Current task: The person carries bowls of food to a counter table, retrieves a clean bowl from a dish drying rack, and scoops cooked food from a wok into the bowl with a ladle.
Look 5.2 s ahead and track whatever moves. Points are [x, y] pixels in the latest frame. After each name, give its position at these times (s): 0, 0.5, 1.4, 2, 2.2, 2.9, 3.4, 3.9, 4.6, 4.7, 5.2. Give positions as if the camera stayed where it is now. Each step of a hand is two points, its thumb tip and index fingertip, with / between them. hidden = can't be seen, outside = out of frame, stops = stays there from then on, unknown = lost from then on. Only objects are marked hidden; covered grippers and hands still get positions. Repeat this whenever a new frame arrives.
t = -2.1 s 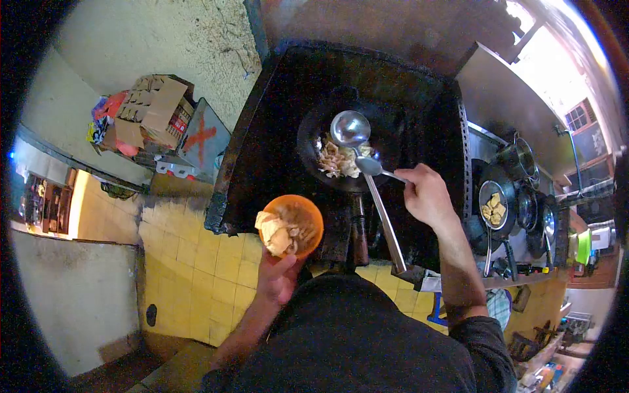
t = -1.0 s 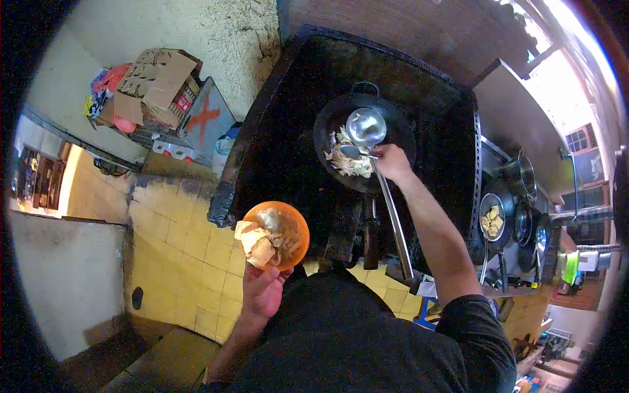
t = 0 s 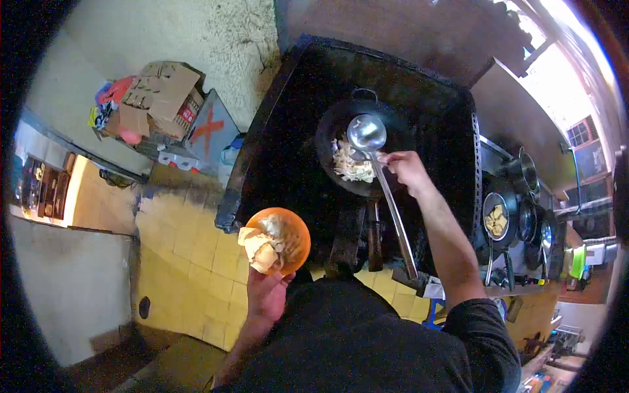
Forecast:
orange bowl of food with crackers: [276, 241] [288, 225] [394, 232] [431, 346] outside outside outside outside outside outside [132, 364]
metal spoon: [371, 158] [500, 247] [517, 369] outside outside hidden hidden hidden outside outside outside
left hand: [279, 272]/[266, 245] [288, 260]/[278, 230] [378, 263]/[379, 223] [409, 358]/[429, 332] outside/[429, 386] outside outside outside outside outside [137, 380]/[128, 359]
right hand: [389, 164]/[380, 159] [529, 241]/[524, 218] [538, 364]/[541, 356] outside unknown

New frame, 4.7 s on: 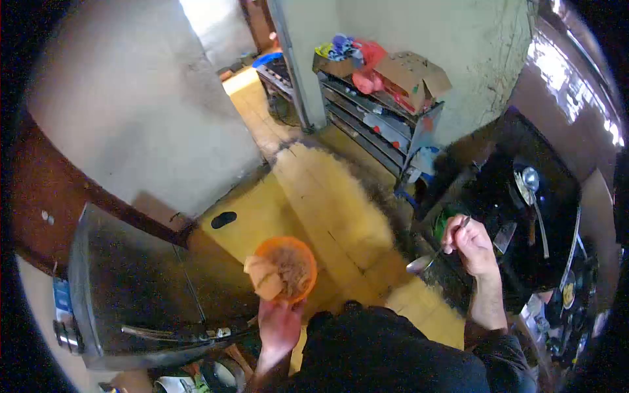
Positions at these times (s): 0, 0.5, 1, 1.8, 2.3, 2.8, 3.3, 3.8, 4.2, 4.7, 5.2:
orange bowl of food with crackers: [282, 269] [373, 158] [437, 161] [475, 140] [479, 138] [503, 170] [467, 173] [354, 180] [293, 157] [271, 104] [252, 75]
metal spoon: [435, 254] [462, 181] [472, 147] [537, 197] [535, 158] [532, 156] [516, 155] [430, 213] [367, 167] [331, 89] [326, 115]
left hand: [284, 300]/[276, 276] [358, 174]/[361, 155] [423, 167]/[428, 155] [466, 142]/[469, 136] [471, 143]/[471, 134] [502, 178]/[490, 168] [465, 190]/[455, 171] [348, 197]/[339, 181] [289, 172]/[283, 161] [270, 107]/[266, 110] [248, 80]/[248, 79]
right hand: [461, 227]/[449, 238] [495, 184]/[484, 185] [474, 168]/[474, 156] [557, 203]/[550, 205] [547, 156]/[542, 163] [538, 173]/[540, 163] [532, 152]/[523, 160] [433, 210]/[438, 215] [373, 160]/[376, 164] [333, 85]/[334, 87] [324, 110]/[330, 114]

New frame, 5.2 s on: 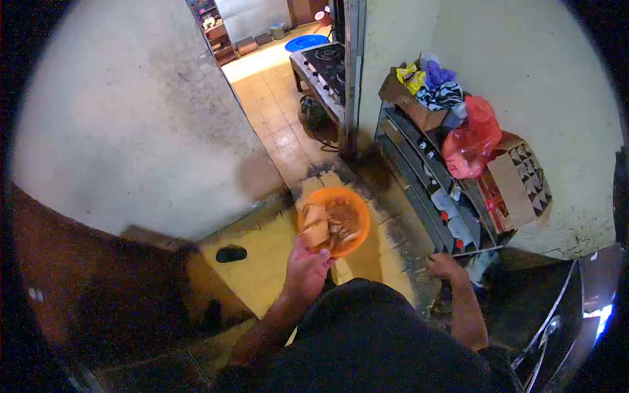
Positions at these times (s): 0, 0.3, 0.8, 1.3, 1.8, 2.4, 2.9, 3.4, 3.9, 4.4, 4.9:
orange bowl of food with crackers: [333, 222] [330, 145] [342, 86] [286, 51] [254, 45] [225, 38] [199, 29] [197, 23] [198, 20] [188, 19] [191, 16]
metal spoon: [425, 267] [410, 237] [358, 145] [314, 83] [286, 48] [265, 31] [260, 37] [256, 41] [200, 11] [190, 11] [196, 7]
left hand: [327, 250]/[320, 222] [316, 163]/[315, 145] [331, 95]/[332, 88] [279, 54]/[280, 56] [252, 47]/[250, 49] [227, 38]/[223, 42] [199, 29]/[197, 32] [198, 22]/[194, 26] [199, 20]/[196, 22] [187, 19]/[186, 21] [190, 17]/[190, 18]
right hand: [425, 260]/[429, 263] [409, 231]/[412, 237] [412, 166]/[415, 173] [333, 79]/[336, 84] [287, 42]/[287, 48] [265, 28]/[265, 32] [272, 45]/[275, 47] [255, 37]/[258, 40] [203, 10]/[202, 10] [193, 9]/[193, 9] [199, 4]/[198, 6]

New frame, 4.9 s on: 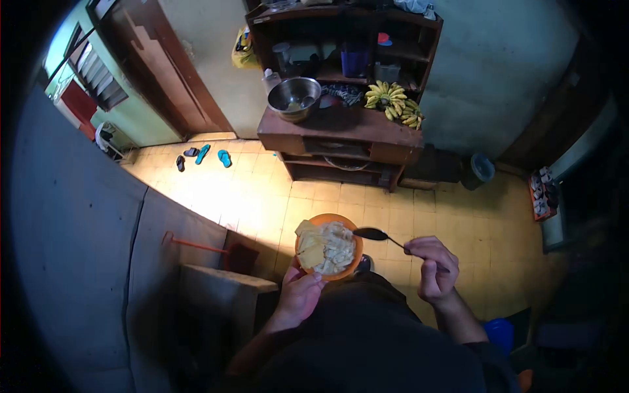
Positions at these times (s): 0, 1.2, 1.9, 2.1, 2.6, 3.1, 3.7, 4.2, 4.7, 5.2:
orange bowl of food with crackers: [328, 247] [463, 209] outside outside hidden hidden hidden hidden hidden hidden
metal spoon: [389, 239] [461, 234] hidden hidden hidden hidden hidden hidden hidden hidden
left hand: [319, 273]/[314, 244] [450, 198]/[463, 201] outside outside unknown
right hand: [426, 255]/[414, 249] [459, 234]/[455, 236] outside outside outside unknown

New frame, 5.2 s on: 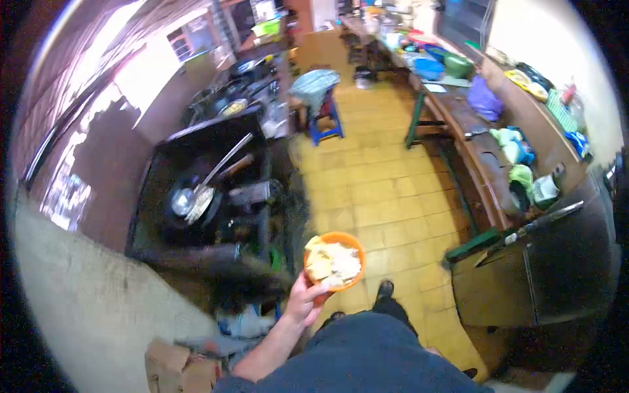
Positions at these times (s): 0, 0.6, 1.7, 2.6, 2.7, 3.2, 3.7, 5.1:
orange bowl of food with crackers: [334, 261] [383, 107] [457, 88] [528, 337] [520, 375] hidden hidden hidden
metal spoon: [454, 310] [457, 206] hidden [398, 358] [393, 372] outside outside hidden
left hand: [328, 283]/[321, 259] [383, 113]/[369, 109] [448, 81]/[454, 84] [532, 319]/[534, 329] [526, 361]/[526, 372] unknown
right hand: [419, 343]/[418, 347] [446, 186]/[448, 192] [442, 192]/[433, 198] [398, 371]/[395, 366] [390, 388]/[391, 382] outside/[339, 387] outside unknown

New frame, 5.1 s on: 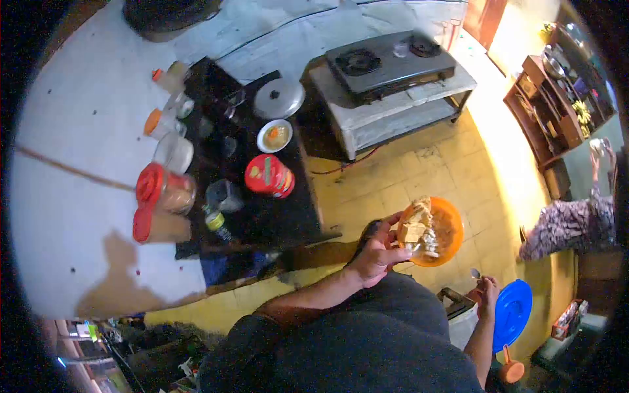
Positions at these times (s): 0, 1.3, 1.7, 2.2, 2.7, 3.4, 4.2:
orange bowl of food with crackers: [430, 231] [574, 115] [555, 68] [554, 47] hidden hidden [580, 85]
metal spoon: [478, 278] [531, 250] [547, 171] [555, 131] hidden hidden [518, 101]
left hand: [407, 251]/[406, 212] [572, 113]/[567, 106] [552, 65]/[549, 61] [552, 43]/[549, 42] unknown
right hand: [484, 277]/[482, 275] [535, 247]/[532, 247] [551, 172]/[549, 171] [561, 129]/[557, 131] [574, 114]/[570, 116] [523, 94]/[519, 92] [518, 99]/[516, 95]

